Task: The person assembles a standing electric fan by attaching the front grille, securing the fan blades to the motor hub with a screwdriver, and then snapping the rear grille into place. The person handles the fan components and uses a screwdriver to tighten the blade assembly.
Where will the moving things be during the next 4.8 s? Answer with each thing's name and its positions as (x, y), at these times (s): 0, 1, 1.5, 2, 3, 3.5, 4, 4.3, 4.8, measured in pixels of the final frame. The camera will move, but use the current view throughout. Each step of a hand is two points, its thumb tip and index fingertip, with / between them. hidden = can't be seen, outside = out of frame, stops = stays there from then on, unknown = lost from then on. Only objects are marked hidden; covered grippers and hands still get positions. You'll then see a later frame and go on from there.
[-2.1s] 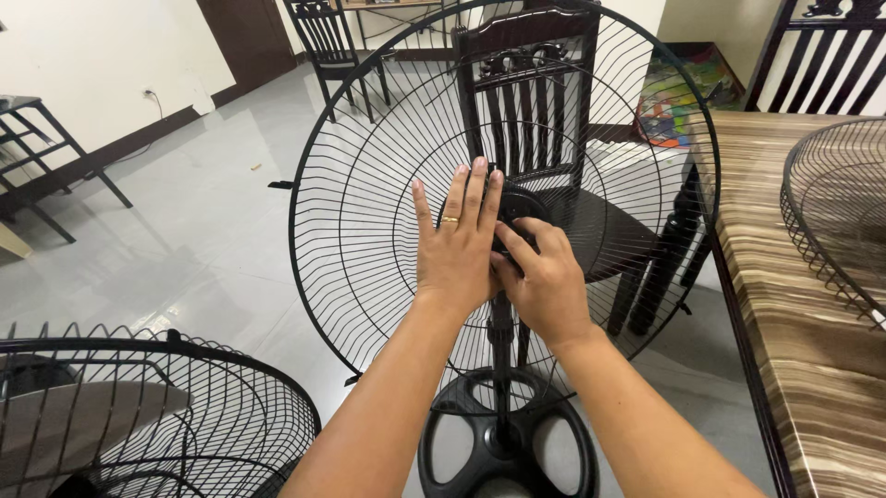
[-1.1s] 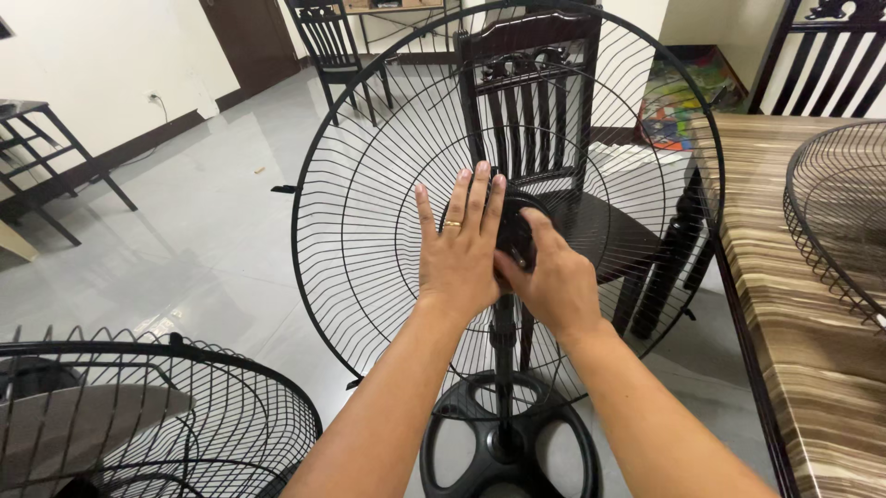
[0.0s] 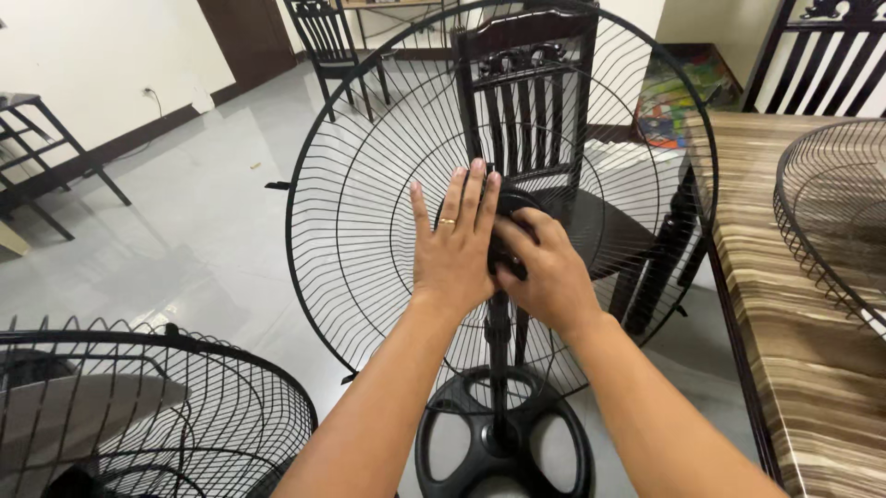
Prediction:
black wire rear fan grille: (501, 208) (499, 219) (509, 218) (509, 222) (499, 224) (498, 223) (500, 222) (498, 225) (490, 265)
black grille locking nut: (507, 243) (505, 248) (507, 251) (501, 254) (502, 248) (500, 246) (497, 253) (498, 254) (508, 265)
left hand: (494, 273)/(488, 180) (489, 282)/(489, 205) (495, 285)/(478, 213) (491, 288)/(480, 222) (492, 287)/(482, 227) (484, 286)/(478, 229) (490, 289)/(479, 229) (486, 288)/(480, 231) (571, 311)/(520, 194)
right hand: (500, 270)/(506, 225) (480, 251)/(511, 230) (486, 255)/(520, 234) (492, 264)/(507, 234) (488, 260)/(513, 233) (481, 256)/(516, 223) (494, 274)/(496, 238) (490, 272)/(497, 234) (545, 272)/(599, 173)

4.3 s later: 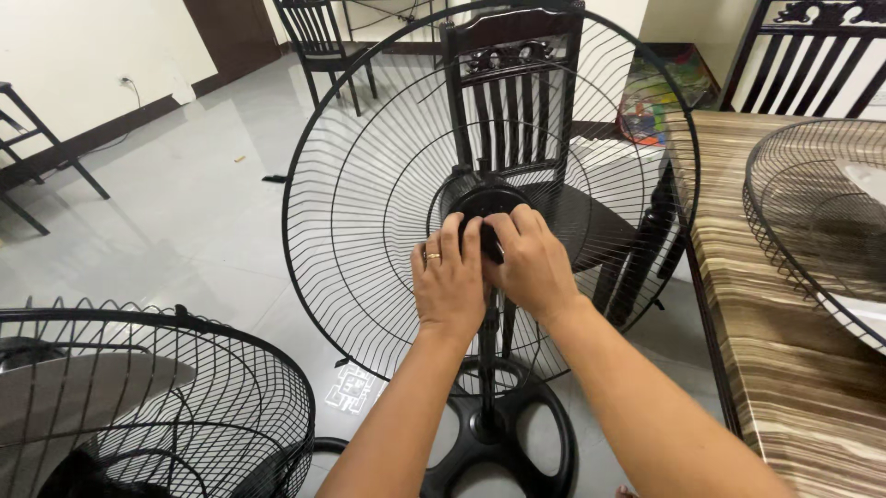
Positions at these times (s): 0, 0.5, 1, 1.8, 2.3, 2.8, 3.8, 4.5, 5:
black wire rear fan grille: (490, 208) (479, 240) stops
black grille locking nut: (490, 235) (488, 244) (486, 252) stops
silver three-blade fan propeller: (862, 256) (862, 256) (862, 256) outside outside (580, 205) (513, 248) (490, 257) (479, 265)
left hand: (477, 270)/(472, 214) (557, 287)/(511, 176) outside outside outside (603, 249)/(585, 216) (531, 276)/(522, 246) (506, 278)/(510, 276) (490, 277)/(489, 288)
right hand: (482, 253)/(489, 216) (533, 251)/(585, 157) outside outside outside (644, 286)/(640, 257) (552, 280)/(540, 269) (536, 282)/(525, 244) (683, 372)/(681, 330)

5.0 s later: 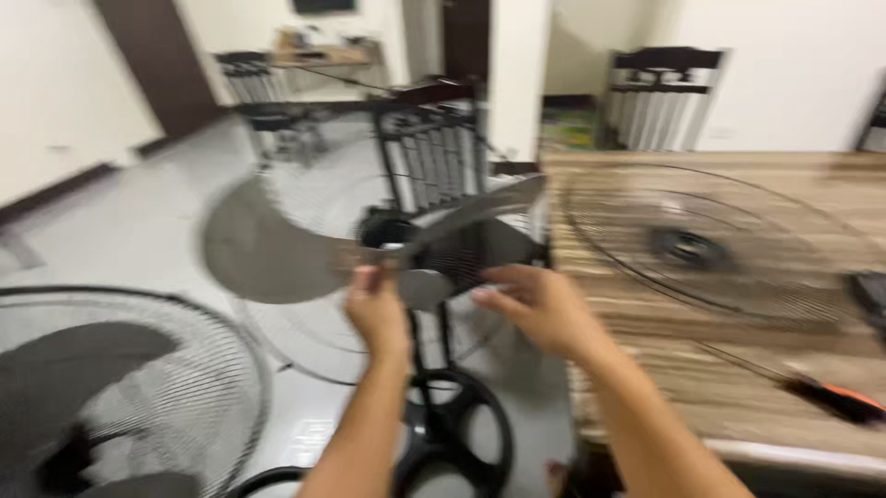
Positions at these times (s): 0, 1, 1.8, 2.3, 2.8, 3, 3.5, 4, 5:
silver three-blade fan propeller: (388, 259) (403, 280) (394, 274) (398, 282) (404, 284) (404, 285) (404, 286) (389, 279) (395, 275)
orange and black screwdriver: (803, 386) hidden (413, 205) (414, 222) (397, 236) (398, 238) (400, 238) (406, 208) (388, 244)
left hand: (387, 259)/(388, 267) (408, 282)/(410, 271) (397, 279)/(396, 274) (401, 289)/(401, 280) (406, 295)/(408, 291) (406, 294)/(404, 286) (406, 295)/(406, 287) (392, 287)/(394, 281) (397, 282)/(399, 284)
right hand: (490, 292)/(499, 275) (560, 262)/(561, 247) (414, 201)/(420, 198) (418, 242)/(422, 234) (396, 260)/(400, 261) (392, 261)/(396, 257) (394, 260)/(397, 260) (417, 221)/(418, 219) (392, 265)/(404, 251)

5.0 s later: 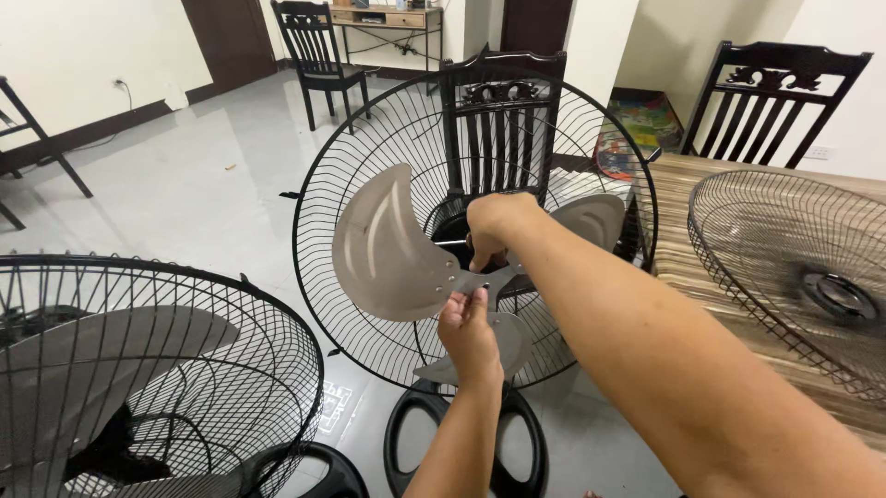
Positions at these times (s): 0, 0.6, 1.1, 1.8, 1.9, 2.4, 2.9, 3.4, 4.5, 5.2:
silver three-blade fan propeller: (479, 282) (482, 282) (485, 284) (492, 277) (492, 277) (489, 259) (490, 268) (503, 278) (508, 274) (505, 283)
orange and black screwdriver: (468, 242) (475, 240) (474, 239) (513, 214) (515, 225) (518, 207) (519, 209) (524, 218) (517, 221) (541, 195)
left hand: (479, 289)/(481, 293) (483, 291)/(486, 281) (483, 292)/(486, 288) (489, 287)/(488, 281) (489, 285)/(487, 278) (488, 276)/(489, 277) (497, 291)/(490, 292) (509, 283)/(504, 270) (514, 275)/(511, 265) (510, 288)/(509, 275)
right hand: (481, 271)/(494, 256) (486, 266)/(491, 264) (488, 265)/(492, 268) (524, 248)/(525, 233) (524, 259)/(523, 241) (547, 255)/(532, 230) (551, 245)/(543, 234) (554, 223)/(533, 221) (552, 225)/(542, 226) (579, 190)/(566, 177)

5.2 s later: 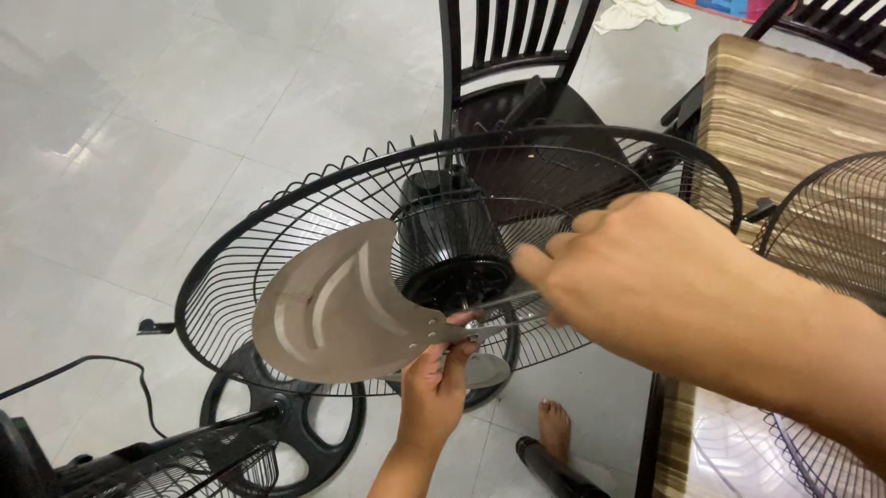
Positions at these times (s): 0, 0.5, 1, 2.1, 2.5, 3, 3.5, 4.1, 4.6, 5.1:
orange and black screwdriver: (523, 295) (511, 313) hidden hidden hidden hidden (474, 299) (487, 296) (500, 293) (499, 304)
right hand: (583, 306)/(569, 271) (583, 308)/(559, 294) (546, 317)/(545, 302) (546, 313)/(483, 290) (528, 298)/(464, 266) (506, 320)/(472, 268) (470, 318)/(477, 265) (481, 298)/(487, 263) (512, 321)/(511, 281) (521, 329)/(513, 294)

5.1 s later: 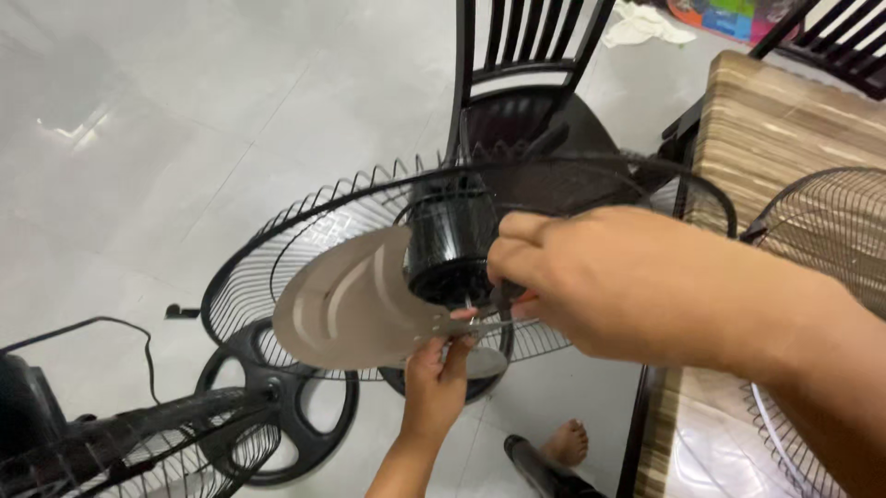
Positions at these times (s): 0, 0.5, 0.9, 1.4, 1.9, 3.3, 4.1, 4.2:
left hand: (469, 336)/(472, 316) (469, 336)/(472, 317) (466, 332)/(472, 316) (468, 334)/(474, 314) (472, 333)/(477, 314) (483, 340)/(480, 319) stops
right hand: (527, 316)/(520, 284) (511, 329)/(500, 280) (541, 312)/(533, 292) (527, 292)/(514, 275) (515, 309)/(523, 278) (502, 311)/(510, 299) (517, 317)/(524, 315) (522, 315)/(532, 315)

